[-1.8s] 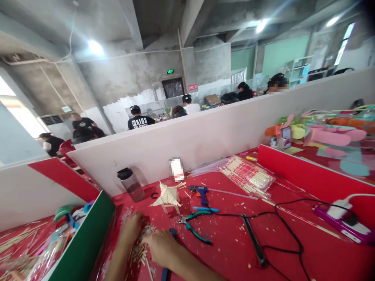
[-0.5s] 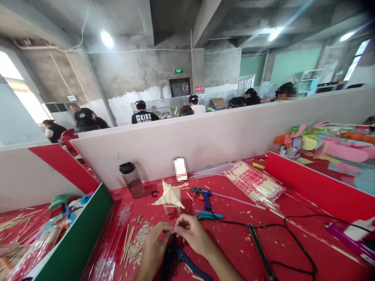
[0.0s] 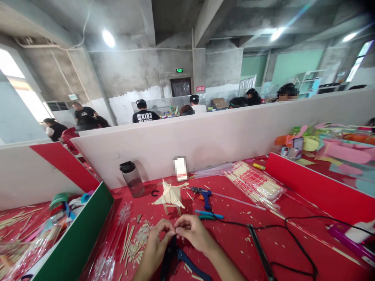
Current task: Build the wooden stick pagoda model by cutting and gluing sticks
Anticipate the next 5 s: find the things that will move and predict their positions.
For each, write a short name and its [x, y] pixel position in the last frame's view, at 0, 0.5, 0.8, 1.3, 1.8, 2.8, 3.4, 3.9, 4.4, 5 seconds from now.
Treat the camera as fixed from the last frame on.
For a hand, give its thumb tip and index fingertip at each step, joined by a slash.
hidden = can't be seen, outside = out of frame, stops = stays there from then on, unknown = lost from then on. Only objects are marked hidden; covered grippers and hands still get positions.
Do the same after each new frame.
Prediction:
small cut wooden stick piece: [175, 229] [173, 227] [177, 222] [177, 223] [177, 223] [174, 229] [173, 229] [178, 223] [180, 222] hidden
left hand: [186, 226]/[186, 231] [186, 226]/[186, 231] [182, 221]/[180, 225] [183, 222]/[182, 230] [162, 227]/[172, 215] [185, 228]/[188, 228] [185, 227]/[187, 230] [171, 204]/[170, 193] [177, 204]/[176, 196] [179, 201]/[177, 211]
right hand: [185, 226]/[186, 225] [186, 226]/[186, 223] [190, 218]/[188, 218] [189, 218]/[189, 223] [189, 219]/[189, 223] [187, 223]/[189, 227] [186, 225]/[187, 226] [190, 220]/[191, 220] [192, 220]/[192, 219] [196, 211]/[200, 208]

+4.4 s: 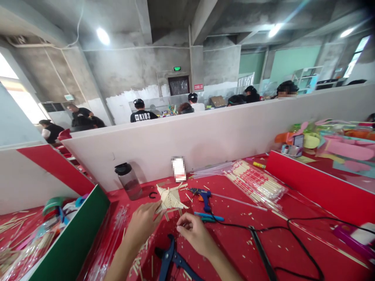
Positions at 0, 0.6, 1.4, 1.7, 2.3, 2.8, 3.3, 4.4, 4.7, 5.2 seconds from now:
wooden stick pagoda model: [171, 199] [173, 202] stops
left hand: [174, 207]/[174, 199] [176, 205]/[174, 215] [182, 214]/[179, 214] [180, 215]/[177, 215] [179, 214]/[177, 213] [179, 214]/[181, 210] [178, 216]/[181, 210] [186, 213]/[178, 200] [184, 212]/[180, 200] [181, 209]/[178, 198]
right hand: [190, 224]/[190, 223] [194, 214]/[199, 211] [195, 213]/[199, 198] [195, 212]/[197, 202] [195, 212]/[196, 202] [195, 211]/[196, 203] [195, 210]/[195, 204] [191, 216]/[193, 207] stops

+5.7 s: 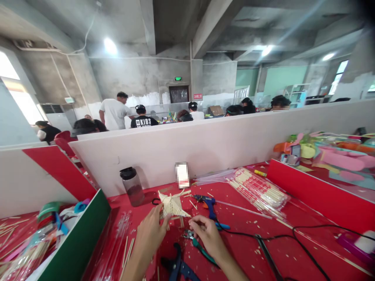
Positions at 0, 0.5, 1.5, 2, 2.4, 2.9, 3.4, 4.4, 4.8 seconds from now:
left hand: [178, 211]/[175, 202] [172, 204]/[170, 198] [200, 224]/[201, 234] [202, 217]/[202, 227] [200, 215]/[202, 222] stops
right hand: [202, 217]/[201, 222] [200, 220]/[199, 222] [203, 220]/[202, 227] [209, 214]/[208, 215] [205, 218]/[202, 208] [202, 219]/[198, 210] stops

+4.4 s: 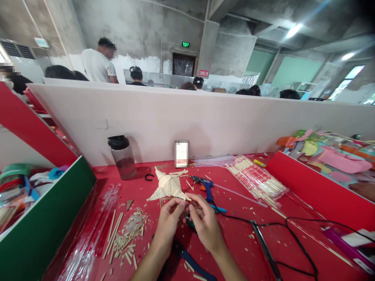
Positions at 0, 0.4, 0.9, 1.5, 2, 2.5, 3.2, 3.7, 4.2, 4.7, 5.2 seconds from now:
light blue pen-shaped tool: [219, 209] [219, 209] [219, 209] [219, 209] [219, 209] [219, 209] [206, 205] [210, 191] [212, 190] [211, 197] [202, 191]
right hand: [202, 201]/[196, 192] [202, 201]/[197, 192] [202, 201]/[196, 192] [203, 203]/[197, 192] [221, 198]/[217, 196] [202, 230]/[203, 233] [222, 201]/[219, 201] [225, 192]/[223, 193] [224, 189]/[218, 189] [219, 192]/[215, 190] [213, 188]/[212, 188]

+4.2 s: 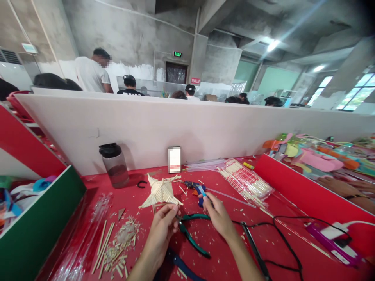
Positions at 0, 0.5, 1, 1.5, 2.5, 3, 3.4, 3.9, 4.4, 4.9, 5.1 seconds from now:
light blue pen-shaped tool: [203, 194] [203, 202] [194, 196] [192, 203] [188, 186] [186, 189] stops
right hand: [216, 193]/[210, 194] [211, 197]/[208, 195] [206, 193]/[204, 193] [207, 208]/[200, 192] [193, 193]/[192, 192] [190, 197]/[190, 196] stops

